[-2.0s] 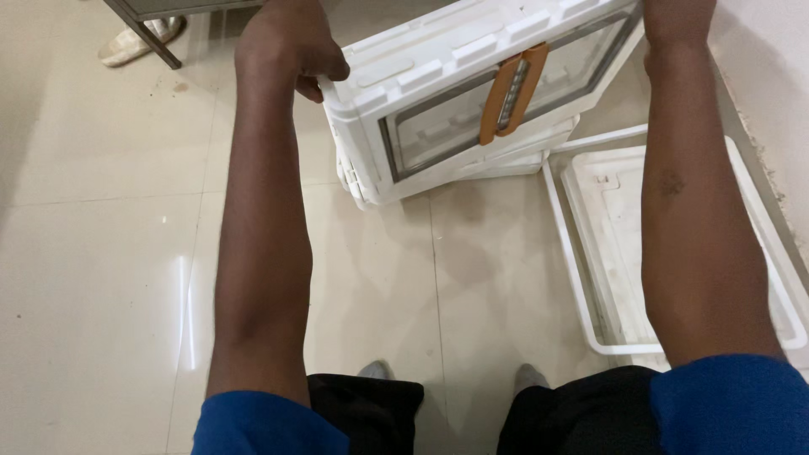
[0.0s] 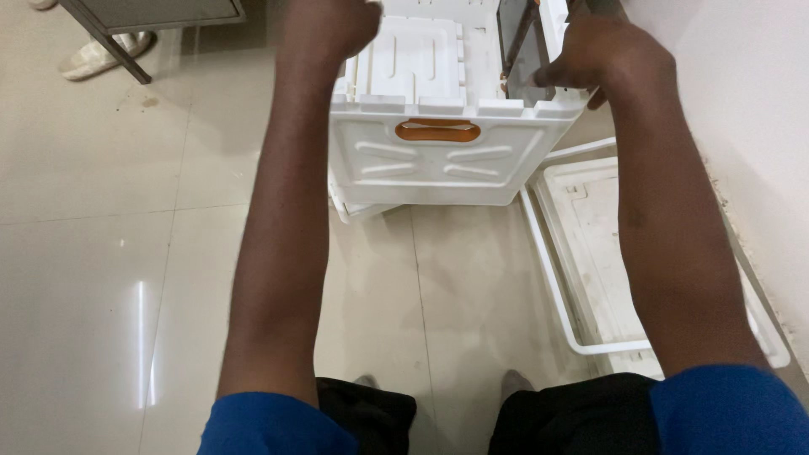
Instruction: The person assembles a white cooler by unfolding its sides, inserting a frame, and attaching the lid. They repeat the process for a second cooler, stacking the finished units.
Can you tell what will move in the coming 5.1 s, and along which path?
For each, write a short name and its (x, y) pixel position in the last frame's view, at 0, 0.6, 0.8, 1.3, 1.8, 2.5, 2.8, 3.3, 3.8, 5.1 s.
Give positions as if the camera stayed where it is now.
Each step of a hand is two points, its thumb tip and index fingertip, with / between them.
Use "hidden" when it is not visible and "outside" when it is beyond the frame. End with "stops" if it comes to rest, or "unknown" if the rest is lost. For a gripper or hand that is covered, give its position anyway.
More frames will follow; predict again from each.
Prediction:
white folding cooler box with orange handles: (449, 107) (454, 114) (487, 119) (512, 130) (507, 126) (480, 124) (463, 113) (451, 124) (469, 124) (464, 113)
left hand: (363, 4)/outside (349, 103)/(338, 107) (392, 121)/(378, 132) (480, 211)/(456, 204) (496, 199)/(466, 191) (490, 71)/(469, 89) (330, 36)/(307, 31) (275, 51)/(254, 44) (306, 52)/(300, 52) (314, 84)/(312, 68)
right hand: (540, 80)/(575, 20) (563, 73)/(586, 24) (601, 74)/(614, 28) (643, 67)/(650, 27) (708, 13)/(731, 5) (621, 80)/(677, 39) (628, 78)/(665, 22) (652, 57)/(660, 34) (643, 82)/(669, 57) (637, 69)/(650, 48)

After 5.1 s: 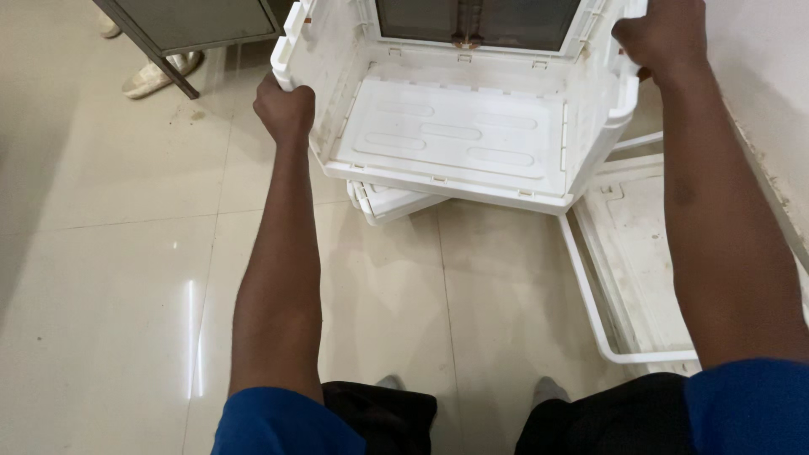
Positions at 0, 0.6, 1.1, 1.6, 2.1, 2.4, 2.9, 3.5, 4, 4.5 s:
white folding cooler box with orange handles: (455, 99) (455, 87) (443, 100) (443, 100) (445, 112) (449, 118) (453, 112) (446, 67) (444, 47) (438, 45)
left hand: (298, 93)/(294, 77) (309, 77)/(301, 71) unknown

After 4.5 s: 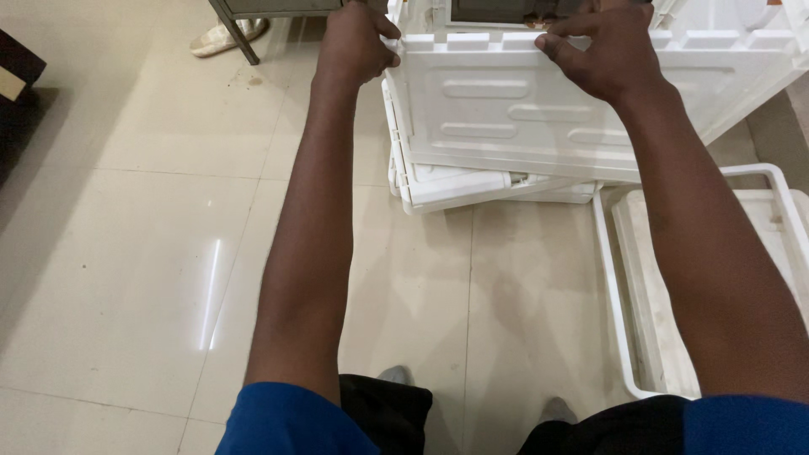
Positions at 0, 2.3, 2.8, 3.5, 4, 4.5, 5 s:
white folding cooler box with orange handles: (550, 86) (536, 87) (524, 97) (494, 107) (476, 117) (490, 118) (509, 119)
left hand: (394, 63)/(393, 33) (357, 22)/(355, 30) (358, 14)/(346, 37) (350, 22)/(309, 9) (382, 38)/(336, 33) (424, 47)/(370, 34) (452, 45)/(394, 32)

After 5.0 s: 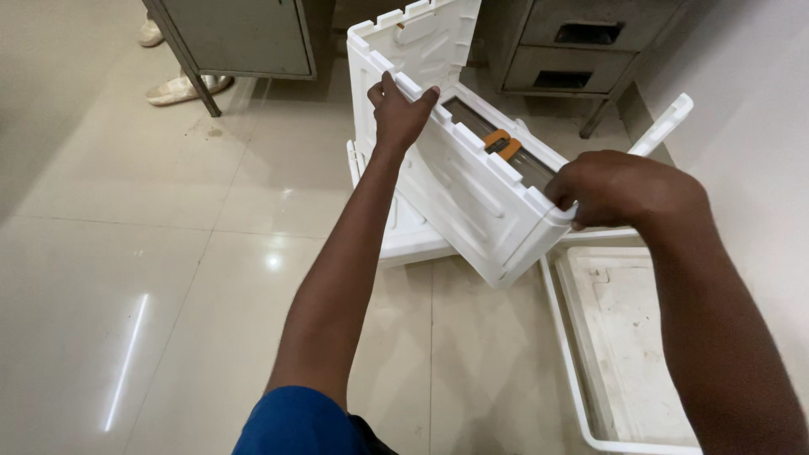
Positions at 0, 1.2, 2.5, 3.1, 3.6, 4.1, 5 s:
white folding cooler box with orange handles: (480, 158) (491, 151) (468, 142) (458, 141) (452, 145) (455, 143) (487, 137)
left hand: (436, 90)/(385, 73) (425, 113)/(409, 87) (391, 97)/(375, 74) (343, 71)/(341, 69) (346, 104)/(310, 122) (342, 100)/(315, 114) (359, 91)/(351, 67)
right hand: (572, 221)/(553, 209) (419, 189)/(413, 145) (478, 199)/(484, 199) (417, 175)/(438, 180) (528, 80)/(520, 82) (505, 179)/(461, 165) (434, 222)/(381, 176)

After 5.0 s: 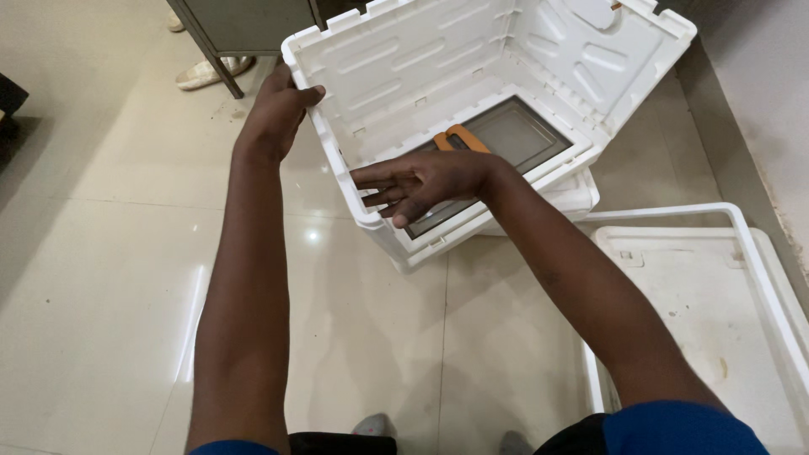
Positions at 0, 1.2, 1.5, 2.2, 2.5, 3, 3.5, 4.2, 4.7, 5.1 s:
white folding cooler box with orange handles: (461, 126) (468, 136) (470, 127) (475, 117) (472, 120) (471, 123) (461, 103) (472, 109) (478, 118) (479, 111)
left hand: (323, 90)/(316, 65) (330, 102)/(333, 60) (334, 81)/(332, 49) (344, 109)/(334, 72) (349, 104)/(340, 66) (347, 91)/(326, 82) (303, 80)/(304, 89) (312, 80)/(312, 90) (319, 86)/(318, 96) (312, 89)/(305, 82)
right hand: (398, 229)/(345, 181) (464, 107)/(469, 95) (490, 121)/(509, 97) (668, 96)/(679, 57) (651, 115)/(666, 76) (555, 119)/(560, 95) (433, 133)/(451, 112) (431, 149)/(450, 118) (433, 134)/(452, 103) (438, 109)/(466, 78)

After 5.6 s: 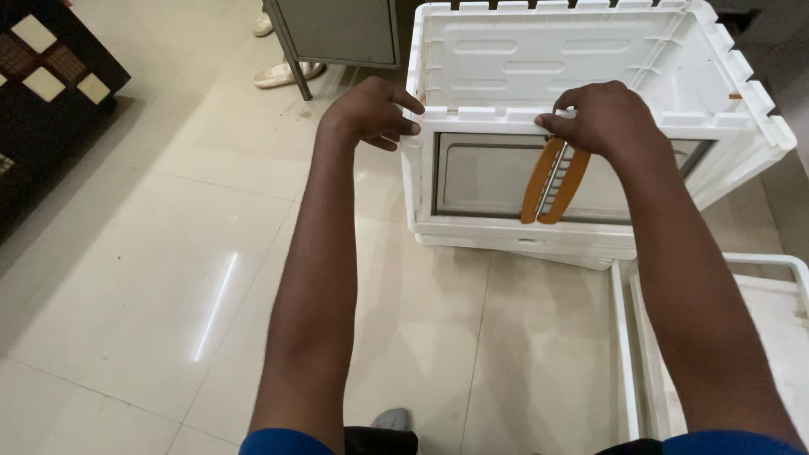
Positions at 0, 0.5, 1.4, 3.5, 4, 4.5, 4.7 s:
white folding cooler box with orange handles: (562, 139) (568, 148) (555, 165) (539, 186) stops
white rectangular plastic frame: (720, 367) (720, 367) (720, 367) (720, 367) (720, 367) (720, 367) (672, 305)
left hand: (414, 132)/(419, 114) (407, 139)/(410, 129) (488, 168)/(494, 142) unknown
right hand: (539, 122)/(564, 113) (557, 147)/(570, 139) (778, 116)/(773, 127) outside (786, 322)/(785, 333) (711, 413)/(717, 428) (709, 400)/(702, 408)

